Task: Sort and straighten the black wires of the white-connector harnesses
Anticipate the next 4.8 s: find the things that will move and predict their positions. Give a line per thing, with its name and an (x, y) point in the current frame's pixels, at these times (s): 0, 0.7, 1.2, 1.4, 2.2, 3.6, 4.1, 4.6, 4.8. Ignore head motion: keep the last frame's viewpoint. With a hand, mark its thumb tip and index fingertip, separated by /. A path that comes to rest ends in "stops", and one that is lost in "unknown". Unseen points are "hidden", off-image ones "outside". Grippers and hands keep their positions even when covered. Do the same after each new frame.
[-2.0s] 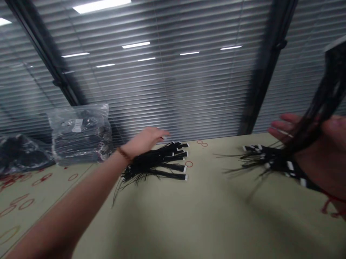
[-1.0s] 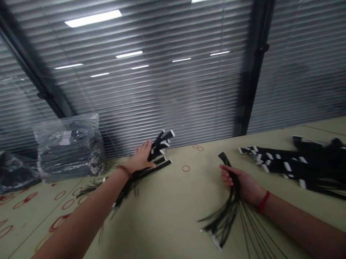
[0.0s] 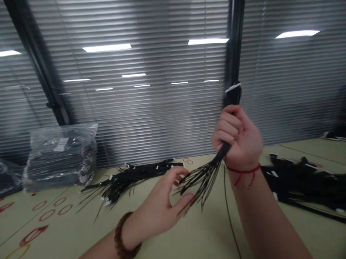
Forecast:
black wire harness with white connectors: (222, 153) (193, 141) (192, 157) (192, 159) (188, 153) (180, 160) (180, 165) (180, 165) (182, 162)
left hand: (189, 190)/(189, 176) (131, 154)/(128, 139) (156, 171)/(163, 170) (147, 160)/(150, 154) (138, 161)/(139, 157) (155, 160)/(146, 137) (148, 161)/(146, 163) (147, 162)/(139, 173) (150, 171)/(147, 169)
right hand: (231, 106)/(230, 111) (210, 127)/(210, 132) (194, 129)/(191, 131) (200, 129)/(196, 129) (199, 130)/(204, 139) (176, 146)/(178, 156) (172, 151)/(178, 155) (172, 153)/(178, 157) (174, 150)/(178, 153)

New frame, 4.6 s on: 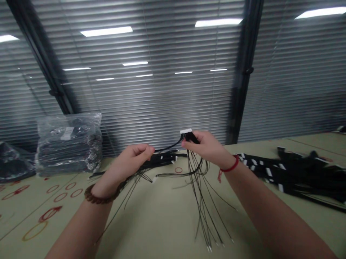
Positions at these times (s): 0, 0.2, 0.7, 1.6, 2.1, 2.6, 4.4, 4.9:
black wire harness with white connectors: (188, 154) (191, 151) (180, 148) (143, 164) (163, 160) (165, 148) (198, 211) (207, 224)
left hand: (155, 150)/(147, 161) (159, 159)/(155, 157) (137, 132)/(138, 146) (124, 130)/(125, 133) (146, 148)/(144, 157) (143, 142)/(142, 151) outside/(206, 244) (199, 209)/(203, 217)
right hand: (180, 143)/(186, 146) (182, 139)/(186, 142) (184, 139)/(184, 144) (196, 184)/(201, 184) (246, 154)/(240, 159) (251, 136)/(243, 135) (177, 181)/(178, 186) (175, 194)/(178, 199)

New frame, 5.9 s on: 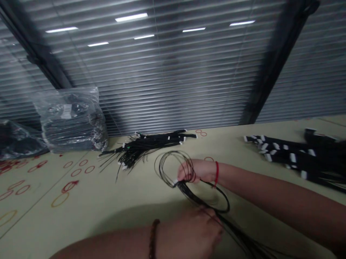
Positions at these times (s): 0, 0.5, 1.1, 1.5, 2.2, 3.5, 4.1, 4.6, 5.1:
black wire harness with white connectors: (195, 196) (195, 209) (191, 202) (190, 203) (184, 197) (182, 197) (181, 198) (182, 203) (183, 205)
left hand: (218, 251)/(219, 245) (184, 198)/(187, 202) (186, 194)/(186, 197) (186, 193)/(185, 197) (179, 185)/(178, 178) (181, 191)/(177, 185) (179, 186)/(177, 184) (182, 194)/(182, 191) (183, 198)/(183, 194)
right hand: (174, 176)/(177, 181) (179, 198)/(185, 201) (183, 201)/(183, 191) (180, 189)/(185, 193) (205, 181)/(212, 188) (196, 201)/(192, 205) (261, 123)/(243, 131) (195, 195)/(196, 200) (194, 196)/(194, 202)

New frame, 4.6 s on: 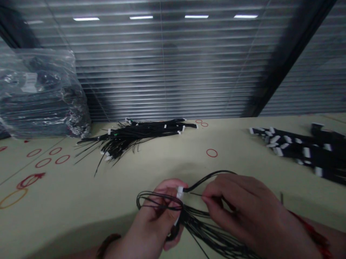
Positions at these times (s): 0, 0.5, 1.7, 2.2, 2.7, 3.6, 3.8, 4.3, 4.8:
black wire harness with white connectors: (187, 210) (188, 215) (190, 220) (186, 207) (186, 207) (189, 216) (189, 219) (188, 216) (184, 206)
left hand: (187, 197)/(183, 191) (189, 203)/(186, 196) (192, 211)/(190, 205) (183, 188)/(178, 185) (184, 188)/(176, 185) (187, 202)/(188, 202) (190, 207)/(191, 204) (193, 204)/(185, 194) (186, 194)/(178, 187)
right hand: (206, 199)/(208, 206) (206, 201)/(204, 209) (206, 224)/(202, 232) (298, 110)/(281, 155) unknown

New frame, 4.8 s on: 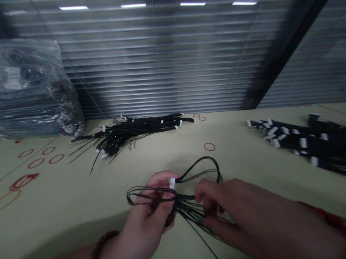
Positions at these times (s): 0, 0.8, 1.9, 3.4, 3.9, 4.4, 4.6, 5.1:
black wire harness with white connectors: (181, 201) (181, 203) (186, 213) (186, 212) (185, 206) (184, 206) (184, 207) (186, 214)
left hand: (182, 189)/(174, 182) (181, 187)/(173, 182) (185, 199)/(183, 194) (183, 197)/(183, 190) (186, 188)/(179, 185) (183, 189)/(177, 183) (184, 195)/(179, 188) (188, 203)/(185, 196)

